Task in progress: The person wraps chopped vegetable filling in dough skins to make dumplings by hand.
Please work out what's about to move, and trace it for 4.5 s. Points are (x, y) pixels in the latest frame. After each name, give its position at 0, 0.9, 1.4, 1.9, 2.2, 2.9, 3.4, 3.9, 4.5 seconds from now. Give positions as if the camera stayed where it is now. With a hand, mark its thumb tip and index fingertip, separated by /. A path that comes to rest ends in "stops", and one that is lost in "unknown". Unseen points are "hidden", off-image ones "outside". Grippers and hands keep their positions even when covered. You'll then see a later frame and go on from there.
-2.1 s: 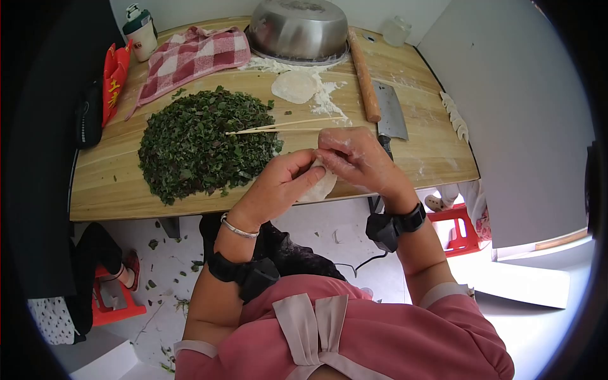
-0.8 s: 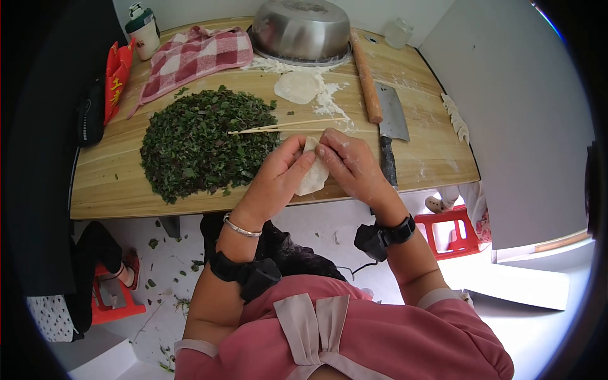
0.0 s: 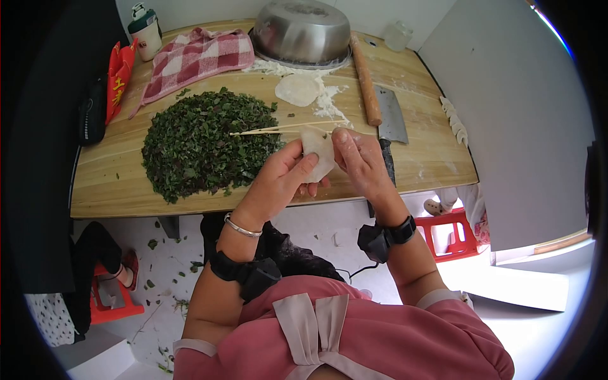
white dough dumpling: (318, 155) (314, 159) (316, 162) (315, 160) (314, 156) (311, 151) (321, 162) (323, 169) (319, 155)
right hand: (331, 141)/(337, 153) (328, 152)/(333, 160) (330, 153)/(337, 161) (335, 152)/(339, 159) (336, 154)/(340, 161) (334, 156)/(339, 160) (337, 152)/(335, 157) (329, 158)/(331, 155) (326, 172)/(327, 144)

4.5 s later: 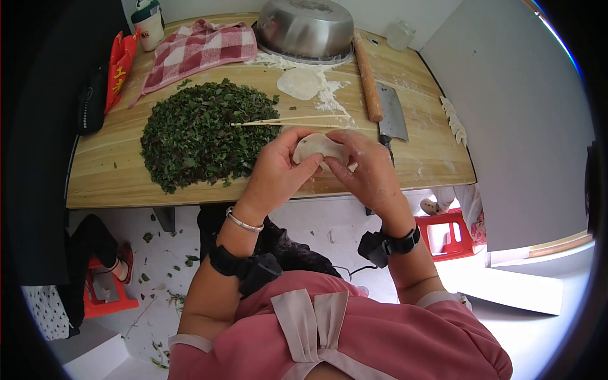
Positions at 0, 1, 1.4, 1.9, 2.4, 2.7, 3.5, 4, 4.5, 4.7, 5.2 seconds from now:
white dough dumpling: (320, 148) (330, 147) (417, 141) (462, 143) stops
round white dumpling wrapper: (301, 84) (301, 84) (301, 84) (301, 84) (301, 84) (301, 84) (301, 84) (298, 84) (300, 86) (302, 84) (322, 73)
left hand: (319, 156)/(320, 140) (316, 159)/(310, 145) (318, 163)/(319, 147) (322, 160)/(323, 146) (322, 158)/(324, 146) (326, 163)/(327, 150) (325, 171)/(324, 161) stops
right hand: (328, 165)/(330, 136) (333, 154)/(339, 135) (424, 147)/(427, 136) (466, 148)/(465, 144) (476, 146)/(474, 140) (488, 134)/(486, 126) (312, 72)/(315, 73) (299, 78)/(279, 74) (295, 81)/(285, 77) (291, 75)/(288, 73) (329, 56)/(327, 56)

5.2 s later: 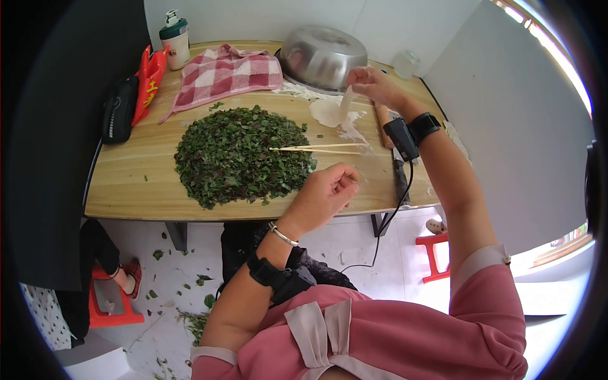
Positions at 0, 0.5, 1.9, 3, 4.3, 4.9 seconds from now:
round white dumpling wrapper: (345, 104) (345, 131) (194, 164) (225, 143) (253, 141) (253, 143)
pair of wooden chopsticks: (318, 148) (318, 148) (304, 115) (326, 127) (332, 109) (322, 107)
left hand: (356, 189)/(357, 183) (316, 129)/(351, 136) (170, 165)/(186, 142) (199, 140)/(219, 118) (229, 128)/(252, 116) (226, 132)/(248, 117)
right hand: (352, 90)/(350, 90) (349, 114)/(352, 112) (304, 96)/(302, 102) (331, 113)/(317, 119) (332, 92)/(317, 100) (336, 90)/(319, 97)

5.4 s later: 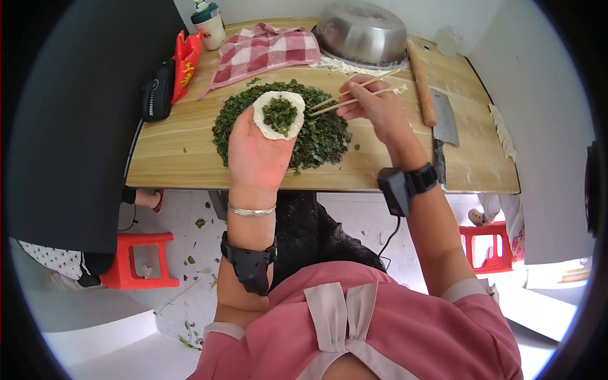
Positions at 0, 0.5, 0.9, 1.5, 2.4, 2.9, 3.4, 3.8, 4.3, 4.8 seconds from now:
round white dumpling wrapper: (279, 115) (278, 111) (286, 111) (301, 115) (289, 117) (299, 119) (311, 118) (311, 120) (308, 123) (310, 126)
pair of wooden chopsticks: (355, 95) (355, 106) (348, 111) stops
left hand: (252, 108)/(273, 91) (239, 107)/(278, 90) (236, 107)/(283, 87) (273, 113)/(304, 95) (297, 116)/(292, 102) (312, 119)/(309, 108) (305, 113)/(301, 105) (307, 116)/(303, 107) (304, 119)/(298, 110) (311, 124)/(307, 114)
right hand: (351, 83)/(344, 91) (359, 93)/(351, 111) (365, 106)/(352, 115) (322, 130)/(325, 121) (313, 106)/(316, 94) (325, 112)/(334, 102) (332, 140)/(347, 128) (333, 132)/(346, 129) (331, 139)/(344, 133) (332, 133)/(342, 131)

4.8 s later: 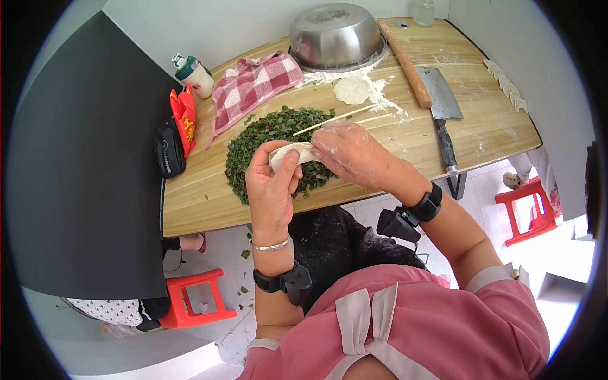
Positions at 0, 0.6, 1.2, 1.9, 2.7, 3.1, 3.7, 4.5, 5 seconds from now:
round white dumpling wrapper: (294, 155) (295, 159) (297, 160) (298, 138) (297, 165) (306, 182) (311, 180) (319, 182) (328, 185)
left hand: (293, 153)/(288, 144) (300, 158)/(297, 147) (303, 160)/(301, 146) (292, 149)/(284, 132) (302, 169)/(296, 146) (309, 194)/(309, 168) (312, 187)/(307, 164) (326, 187)/(327, 167) (334, 193)/(334, 174)
right hand: (315, 154)/(324, 149) (313, 156)/(323, 148) (316, 163)/(328, 157) (307, 146)/(321, 139) (321, 165)/(335, 145) (328, 195)/(343, 177) (329, 191)/(355, 175) (330, 191)/(347, 173) (339, 203)/(363, 175)

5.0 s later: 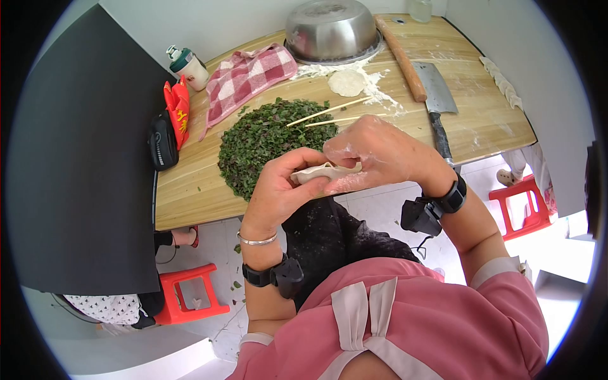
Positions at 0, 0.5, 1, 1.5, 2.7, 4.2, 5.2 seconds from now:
round white dumpling wrapper: (323, 174) (318, 177) (332, 159) (353, 183) (337, 169) (323, 158) (316, 151)
left hand: (328, 182)/(329, 163) (331, 183)/(330, 167) (326, 161)/(336, 153) (349, 176)/(354, 176) (328, 156)/(335, 145) (317, 154)/(326, 151) (321, 151)/(320, 134)
right hand: (334, 191)/(359, 164) (326, 174)/(340, 162) (337, 137)/(347, 149) (327, 155)/(344, 158) (327, 144)/(344, 147) (334, 148)/(347, 148) (339, 143)/(348, 151)

